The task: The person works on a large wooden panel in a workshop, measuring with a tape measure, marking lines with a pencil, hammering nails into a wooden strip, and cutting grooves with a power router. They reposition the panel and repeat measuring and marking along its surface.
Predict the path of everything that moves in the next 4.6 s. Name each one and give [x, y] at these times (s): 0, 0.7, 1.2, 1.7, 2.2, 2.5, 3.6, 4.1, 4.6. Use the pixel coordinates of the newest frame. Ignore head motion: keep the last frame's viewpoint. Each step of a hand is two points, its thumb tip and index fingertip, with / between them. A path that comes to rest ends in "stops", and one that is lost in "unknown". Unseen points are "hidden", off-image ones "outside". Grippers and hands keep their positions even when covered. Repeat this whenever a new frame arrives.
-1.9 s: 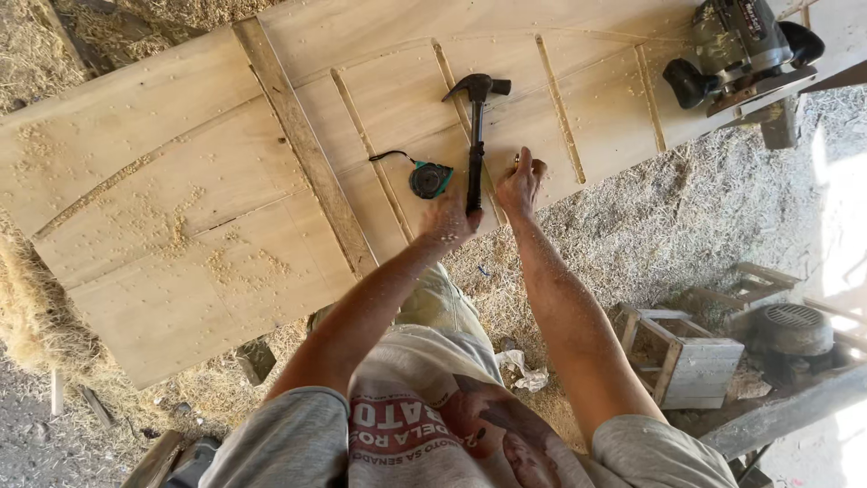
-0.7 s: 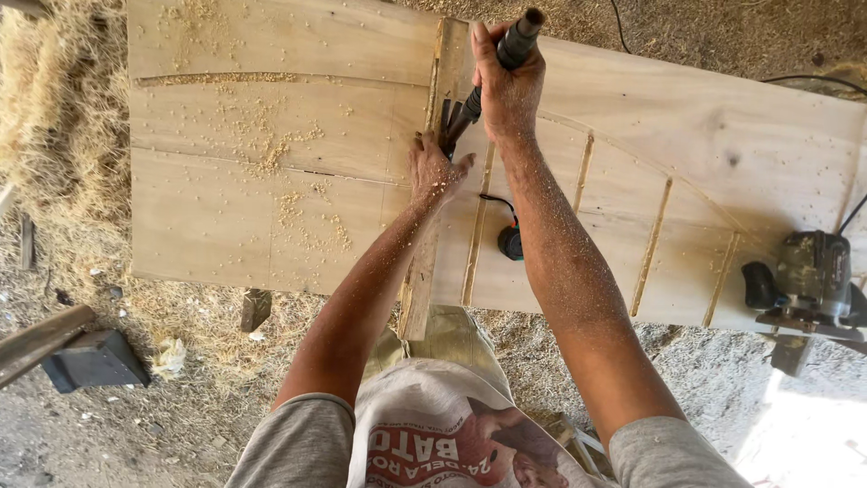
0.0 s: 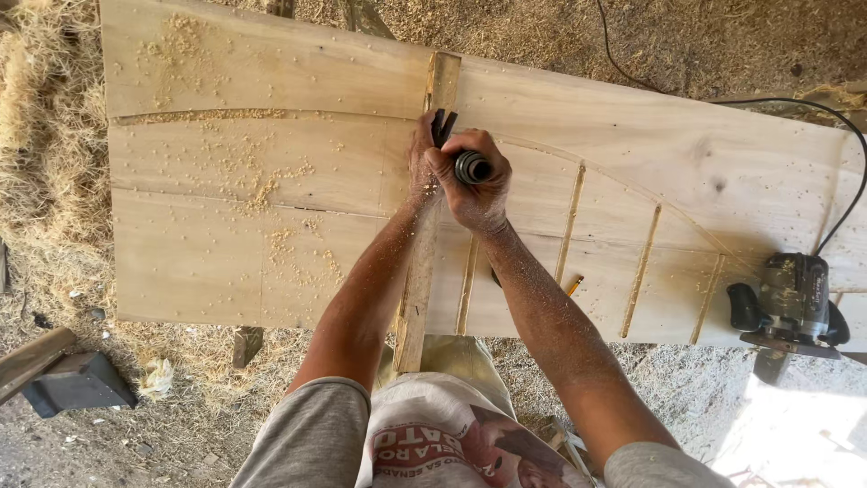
black claw hammer: [458, 149] [461, 162] [456, 166] [473, 142] [462, 154] [453, 237] [437, 310] stops
left hand: [455, 118]/[443, 99] [449, 135]/[435, 90] [451, 131]/[431, 86] [463, 124]/[449, 84] [471, 182]/[455, 149] [469, 276]/[438, 237] [427, 292]/[415, 267] [428, 302]/[401, 276] [411, 310]/[389, 291]
right hand: [433, 154]/[450, 155] outside [481, 62]/[466, 91] [492, 90]/[451, 116] [419, 42]/[428, 105] [442, 170]/[447, 204] [475, 397]/[439, 375] [417, 295]/[435, 296] [409, 320]/[417, 322]

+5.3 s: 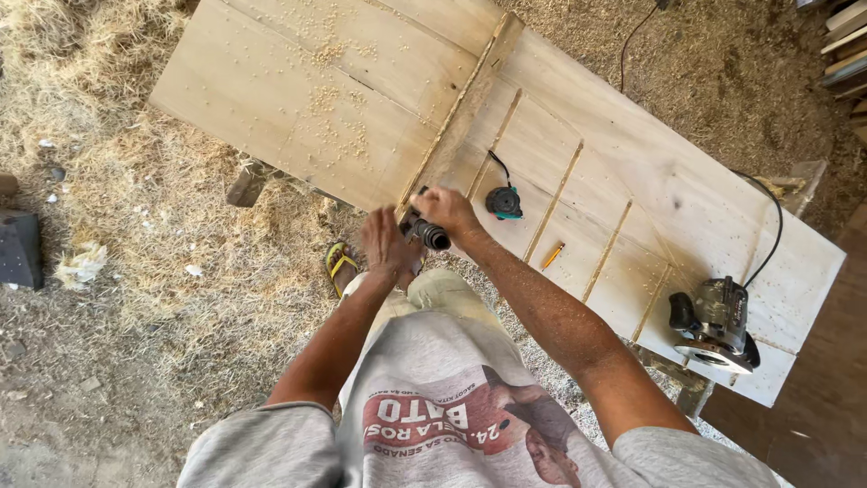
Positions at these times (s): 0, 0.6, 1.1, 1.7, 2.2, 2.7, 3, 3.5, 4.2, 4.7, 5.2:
black claw hammer: [424, 228] [431, 241] [440, 239] [453, 229] [450, 248] [450, 291] [445, 294] [671, 430] [501, 275] [493, 273] [507, 270]
long wooden strip: [461, 119] [461, 119] [460, 127] [439, 139] [400, 183] [389, 224] [400, 234] [405, 258] [434, 290] [452, 292] [470, 313]
left hand: [419, 233]/[397, 205] [422, 220]/[422, 192] [430, 229]/[414, 186] [373, 245]/[365, 216] [356, 259]/[340, 225] [362, 288]/[377, 276] [387, 302]/[396, 286] [406, 314]/[409, 297] [387, 369]/[404, 343] [410, 319]/[382, 303] [402, 365]/[417, 358]
right hand: [417, 195]/[415, 200] [434, 181]/[418, 190] [413, 240]/[420, 249] [440, 241]/[443, 243] [429, 261]/[434, 259] [439, 309]/[440, 299] [433, 309]/[443, 301] [570, 406]/[570, 370] [467, 289]/[489, 264] [452, 277]/[465, 267] [470, 275]/[482, 263]

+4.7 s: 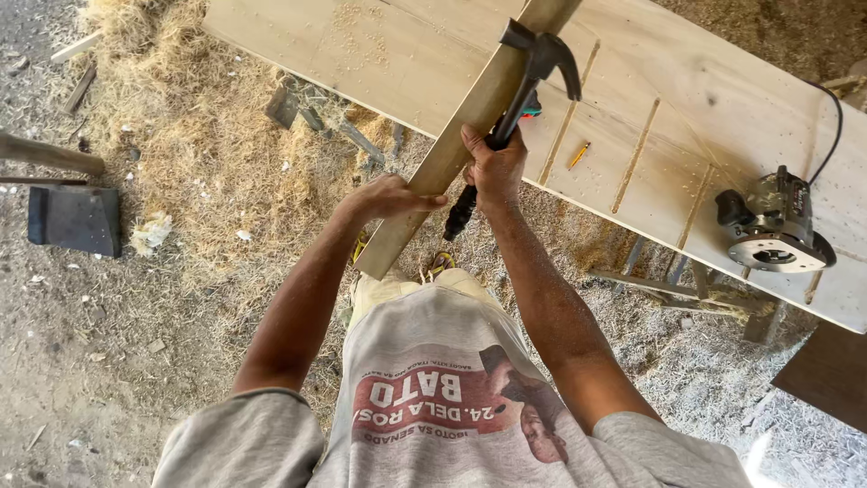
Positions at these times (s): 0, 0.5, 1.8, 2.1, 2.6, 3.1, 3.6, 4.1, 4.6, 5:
black claw hammer: [509, 122] [524, 116] [565, 24] outside [471, 26] [389, 16] outside [355, 23] [505, 25] [580, 106]
long wooden strip: [467, 129] [480, 125] [444, 37] [440, 35] [404, 96] [342, 113] [330, 133] [324, 138] [357, 42] [472, 35]
left hand: [435, 203]/[410, 205] [426, 227]/[442, 233] [387, 154]/[410, 148] [390, 154]/[417, 153] [382, 178]/[408, 177] [343, 203]/[367, 197] [336, 208]/[362, 204] [324, 205]/[351, 203] [362, 150]/[352, 151] [453, 106]/[428, 91]
right hand: [469, 126]/[482, 124] [486, 123]/[498, 117] [546, 42]/[554, 52] outside [464, 46]/[479, 39] [392, 40]/[402, 28] [355, 14]/[363, 8] [364, 43]/[369, 24] [499, 41]/[514, 44] [571, 112]/[591, 108]

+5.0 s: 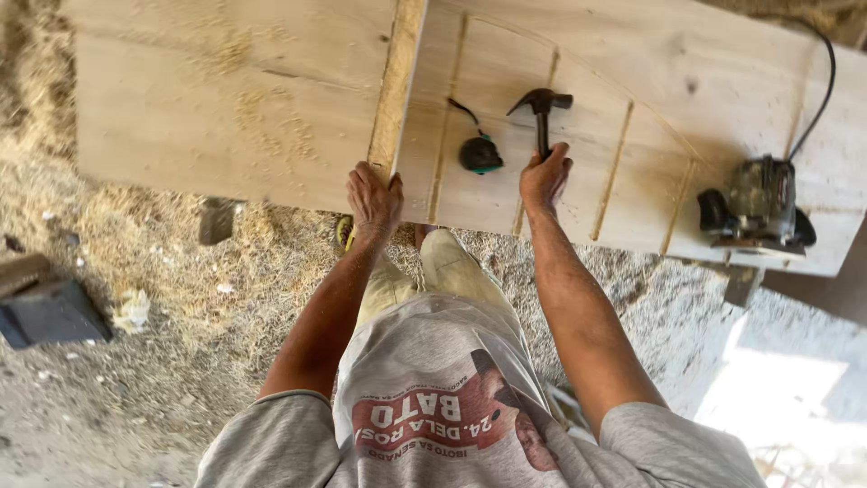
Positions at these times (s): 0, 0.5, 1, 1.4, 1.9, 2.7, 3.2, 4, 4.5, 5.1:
black claw hammer: [543, 142] [536, 173] stops
long wooden strip: [400, 70] [410, 95] [464, 158] stops
black and teal tape measure: [478, 155] [478, 155] [490, 156] [412, 166] [244, 151] [271, 164] [276, 164] stops
left hand: [400, 167]/[367, 156] [434, 170]/[387, 138] [492, 175]/[501, 133] [429, 176]/[406, 163] [281, 158]/[252, 130] [302, 165]/[267, 145] [288, 147]/[262, 147] [294, 162]/[254, 152] [300, 164]/[261, 150] [291, 154]/[263, 153]
right hand: [534, 141]/[556, 136] [545, 174]/[565, 173] [542, 158]/[548, 153] [419, 163]/[425, 159] [348, 147]/[363, 151] [337, 157]/[387, 156] [342, 159]/[393, 153] [349, 159]/[396, 158] [358, 150]/[396, 156] [299, 175]/[303, 170]

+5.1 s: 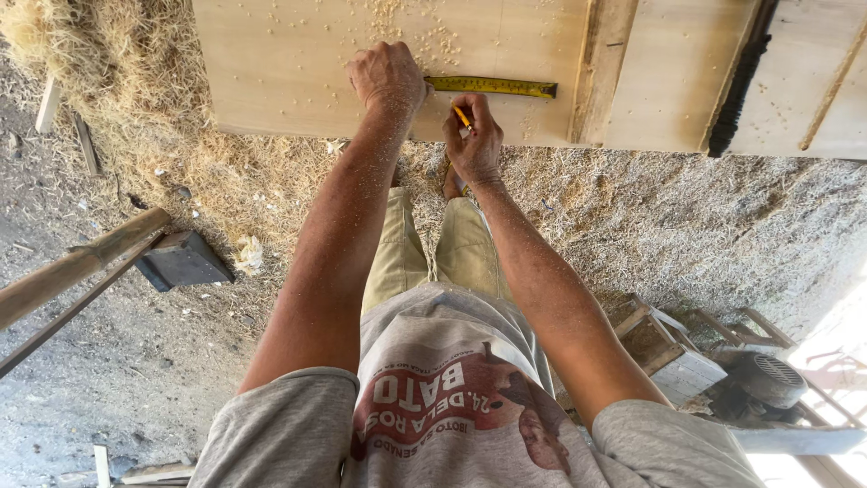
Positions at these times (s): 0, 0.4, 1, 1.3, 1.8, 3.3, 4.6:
black and teal tape measure: [419, 83] [422, 84] [423, 85] [422, 85] [423, 83] outside outside
short yellow pencil: [462, 117] [451, 113] [452, 114] [451, 113] [472, 128] [513, 12] [511, 15]
left hand: [422, 69]/[393, 71] [418, 61]/[394, 72] [420, 66]/[391, 74] [418, 67]/[390, 75] [417, 69]/[397, 75] outside outside
right hand: [446, 93]/[452, 86] [439, 93]/[449, 93] [436, 91]/[447, 91] [436, 89]/[447, 88] [458, 105]/[470, 109] outside outside

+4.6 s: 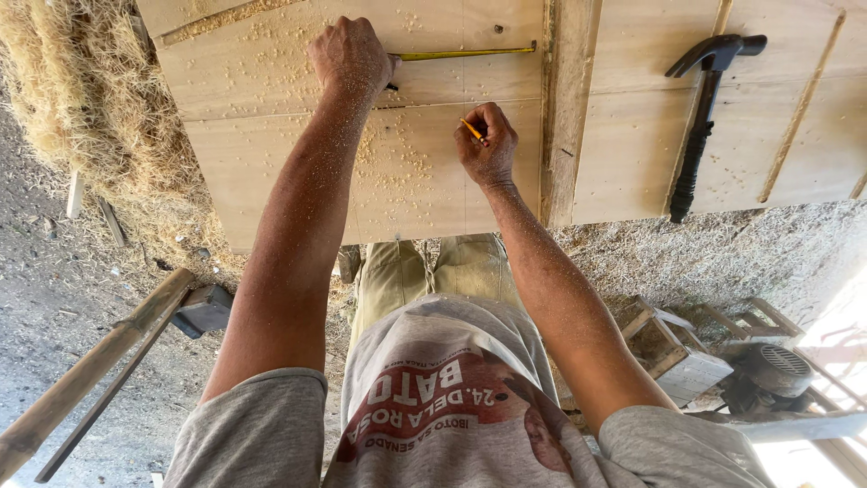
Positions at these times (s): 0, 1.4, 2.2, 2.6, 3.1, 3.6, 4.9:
black claw hammer: [702, 118] [702, 118] [702, 118] [702, 118] [702, 118] [702, 118] [623, 56]
long wooden strip: [569, 88] [569, 88] [569, 88] [569, 88] [569, 88] [571, 70] [342, 77]
black and teal tape measure: [385, 60] [386, 60] [390, 58] [391, 58] [308, 81] [273, 152] [273, 152]
short yellow pencil: [473, 130] [421, 80] [420, 81] [422, 79] [488, 145] [540, 196] [655, 168]
left hand: [406, 54]/[360, 45] [385, 33]/[357, 25] [380, 40]/[358, 43] [380, 38]/[355, 45] [346, 55]/[298, 63] [382, 128]/[326, 95] [391, 197]/[348, 197]
right hand: [460, 116]/[470, 118] [409, 64]/[419, 62] [405, 64]/[414, 59] [408, 63]/[419, 67] [507, 150]/[496, 148] [539, 190]/[546, 171] [601, 108]/[626, 109]

